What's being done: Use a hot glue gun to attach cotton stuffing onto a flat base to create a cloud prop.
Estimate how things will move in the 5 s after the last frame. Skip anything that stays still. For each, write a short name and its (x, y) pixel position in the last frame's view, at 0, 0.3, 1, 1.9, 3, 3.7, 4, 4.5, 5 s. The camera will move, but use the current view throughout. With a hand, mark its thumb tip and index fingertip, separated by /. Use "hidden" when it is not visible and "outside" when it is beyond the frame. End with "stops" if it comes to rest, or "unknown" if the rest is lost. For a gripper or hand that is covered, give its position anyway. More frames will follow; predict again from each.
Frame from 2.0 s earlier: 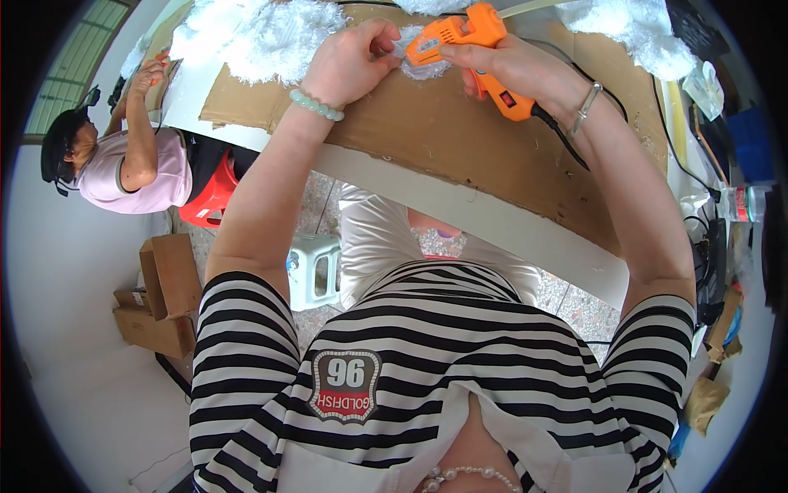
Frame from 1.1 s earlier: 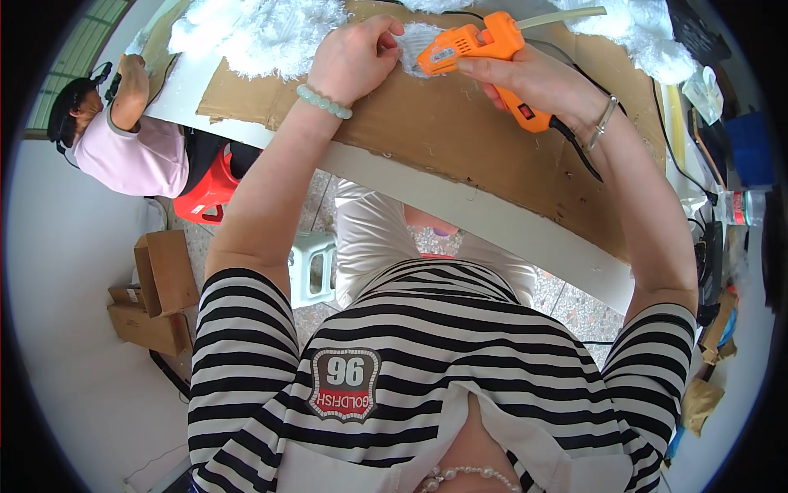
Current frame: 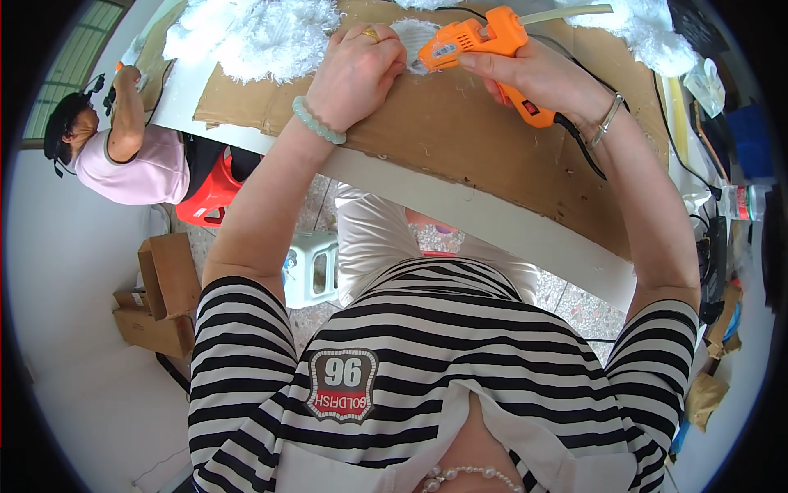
orange hot glue gun: (490, 42) (487, 42) (501, 44) (541, 36) (576, 27) (586, 26) (586, 27) (587, 28) (583, 34)
fluffy white fabric piece: (417, 47) (417, 47) (417, 47) (430, 43) (453, 38) (445, 44) stops
left hand: (392, 63)/(395, 60) (391, 63)/(393, 60) (391, 58)/(391, 55) (389, 35)/(391, 26) (427, 51)/(414, 10) (412, 21)/outside (396, 11)/(418, 9) (403, 13)/(423, 18) (360, 39)/(367, 32)
right hand: (461, 63)/(490, 83) (458, 63)/(485, 78) (469, 64)/(499, 80) (515, 45)/(527, 67) (556, 17)/(548, 33) (583, 13)/(561, 16) (582, 13)/(561, 17) (584, 12)/(561, 20) (619, 39)/(588, 39)

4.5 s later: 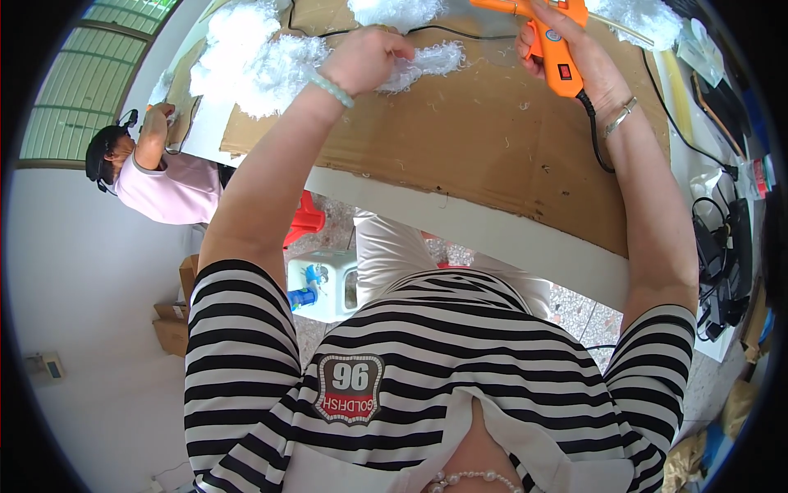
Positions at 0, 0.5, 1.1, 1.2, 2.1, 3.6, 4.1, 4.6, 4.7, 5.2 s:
orange hot glue gun: (548, 15) (535, 21) (538, 23) (538, 23) (470, 36) (414, 32) (414, 33) (489, 20) (530, 17) (579, 20)
fluffy white fabric piece: (420, 64) (420, 64) (420, 64) (420, 64) (420, 64) (420, 64) (420, 64) (401, 59) (403, 57) (395, 29)
left hand: (384, 40)/(405, 40) (349, 70)/(355, 62) (355, 65)/(369, 59) (352, 62)/(368, 56) (370, 61)/(361, 60) (359, 58)/(355, 57) (363, 57)/(360, 56) (375, 54)/(374, 50) (375, 44)/(378, 39) outside/(359, 11)
right hand: outside/(521, 14) (571, 14)/(541, 25) (525, 4)/(512, 23) (524, 4)/(512, 23) (443, 44)/(468, 70) (384, 46)/(409, 62) (392, 55)/(407, 63) (467, 28)/(486, 46) (505, 20)/(517, 48) (573, 11)/(576, 49)

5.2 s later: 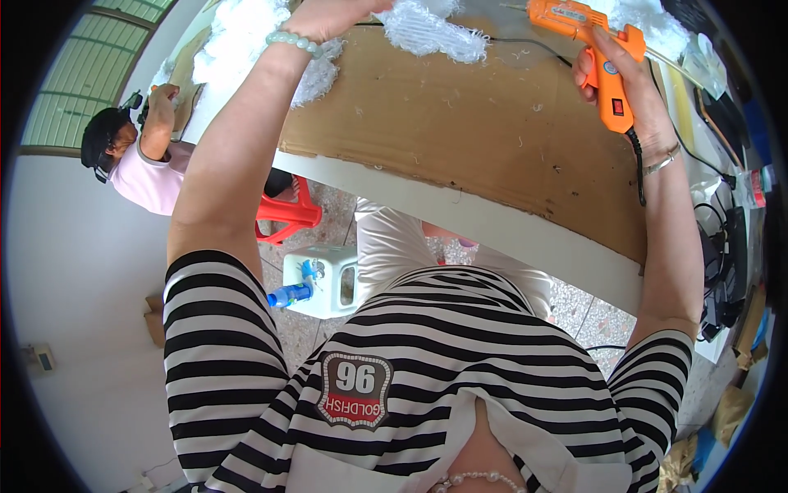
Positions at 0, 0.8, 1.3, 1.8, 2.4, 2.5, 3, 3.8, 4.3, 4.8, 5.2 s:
fluffy white fabric piece: (431, 33) (458, 44) (444, 50) (424, 49) (313, 16) (285, 22) (285, 31) (297, 52) (304, 46) stops
left hand: outside/(381, 8) (427, 46)/(440, 19) (458, 49)/(451, 32) (418, 35)/(430, 27) (307, 10)/outside (280, 10)/outside (279, 28)/(281, 14) (299, 65)/(285, 44) (299, 48)/(283, 39) (302, 45)/(283, 34) (283, 43)/(279, 38)
right hand: (596, 31)/(595, 67) (590, 37)/(585, 71) (586, 39)/(584, 69) (588, 34)/(586, 69) (592, 38)/(586, 72) (595, 41)/(588, 73) (598, 49)/(588, 80) stops

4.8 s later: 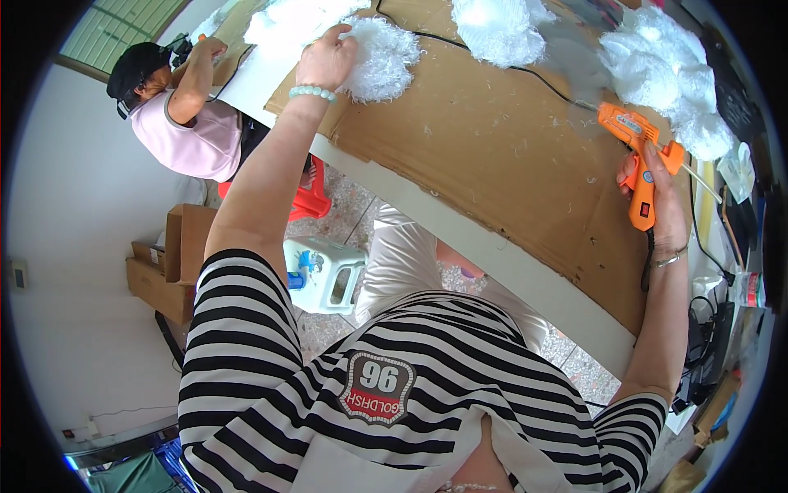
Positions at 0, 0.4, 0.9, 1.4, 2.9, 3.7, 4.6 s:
fluffy white fabric piece: hidden hidden (491, 19) (497, 18) (518, 133) (507, 114) (526, 164)
left hand: (365, 45)/(347, 27) (345, 36)/(341, 30) (453, 18)/(440, 17) (492, 4)/(484, 4) (512, 85)/(532, 82) (515, 98)/(507, 84) (455, 105)/(462, 88)
right hand: (650, 143)/(634, 170) (650, 141)/(632, 166) (655, 144)/(635, 169) (647, 141)/(627, 164) (657, 134)/(634, 141) (655, 133)/(632, 135) (657, 129)/(639, 133)

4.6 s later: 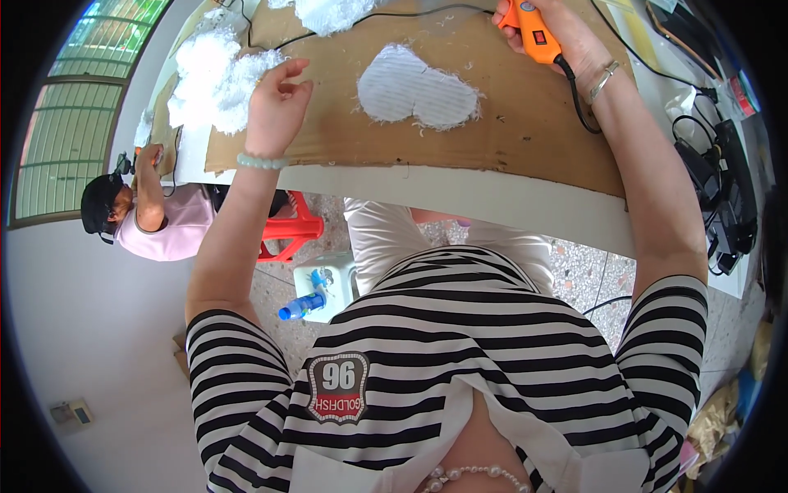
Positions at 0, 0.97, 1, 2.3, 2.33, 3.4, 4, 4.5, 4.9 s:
orange hot glue gun: (523, 5) outside outside outside outside outside outside outside outside
fluffy white fabric piece: (416, 90) (436, 88) (436, 86) (406, 79) stops
left hand: (318, 83)/(317, 67) (392, 62)/(375, 46) (393, 64)/(376, 50) outside outside outside outside outside outside
right hand: outside outside/(516, 7) outside/(517, 5) outside outside outside outside outside outside

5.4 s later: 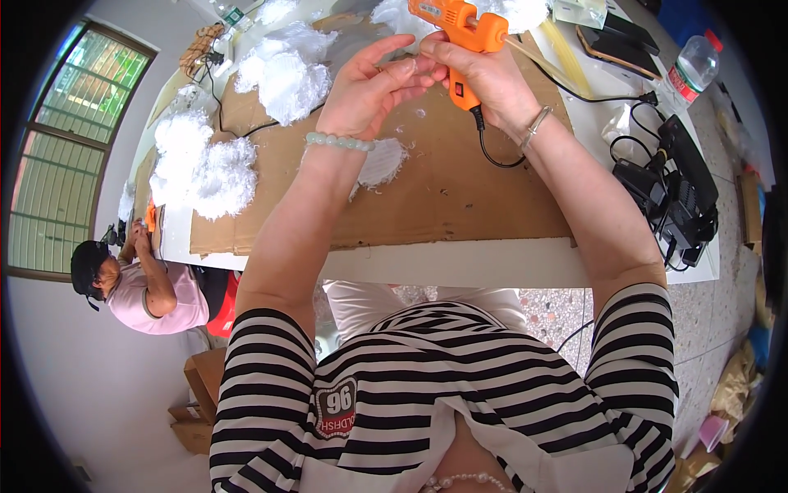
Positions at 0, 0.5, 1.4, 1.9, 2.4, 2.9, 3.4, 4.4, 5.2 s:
orange hot glue gun: (463, 31) (459, 27) (468, 25) (466, 36) (463, 48) (466, 57) (458, 59) (428, 81) (403, 115)
fluffy white fabric piece: (373, 165) (373, 165) (373, 165) (373, 165) (373, 165) (373, 165) (373, 165) (373, 165) (355, 164)
clear plastic sheet: (416, 68) (413, 65) (425, 83) (408, 105) hidden hidden hidden hidden hidden
left hand: (408, 65)/(412, 43) (400, 69)/(402, 43) (327, 21)/(320, 10) (365, 70)/(366, 66) (300, 142)/(303, 127) (320, 198)/(331, 175) (327, 200)/(342, 180) (326, 195)/(340, 172) (311, 191)/(331, 171)
right hand: (432, 42)/(426, 44) (423, 42)/(420, 49) (449, 59)/(435, 43) (435, 61)/(427, 48) (438, 60)/(428, 49) (434, 62)/(428, 55) (427, 69)/(421, 60) (406, 109)/(392, 101) (386, 149)/(380, 139)

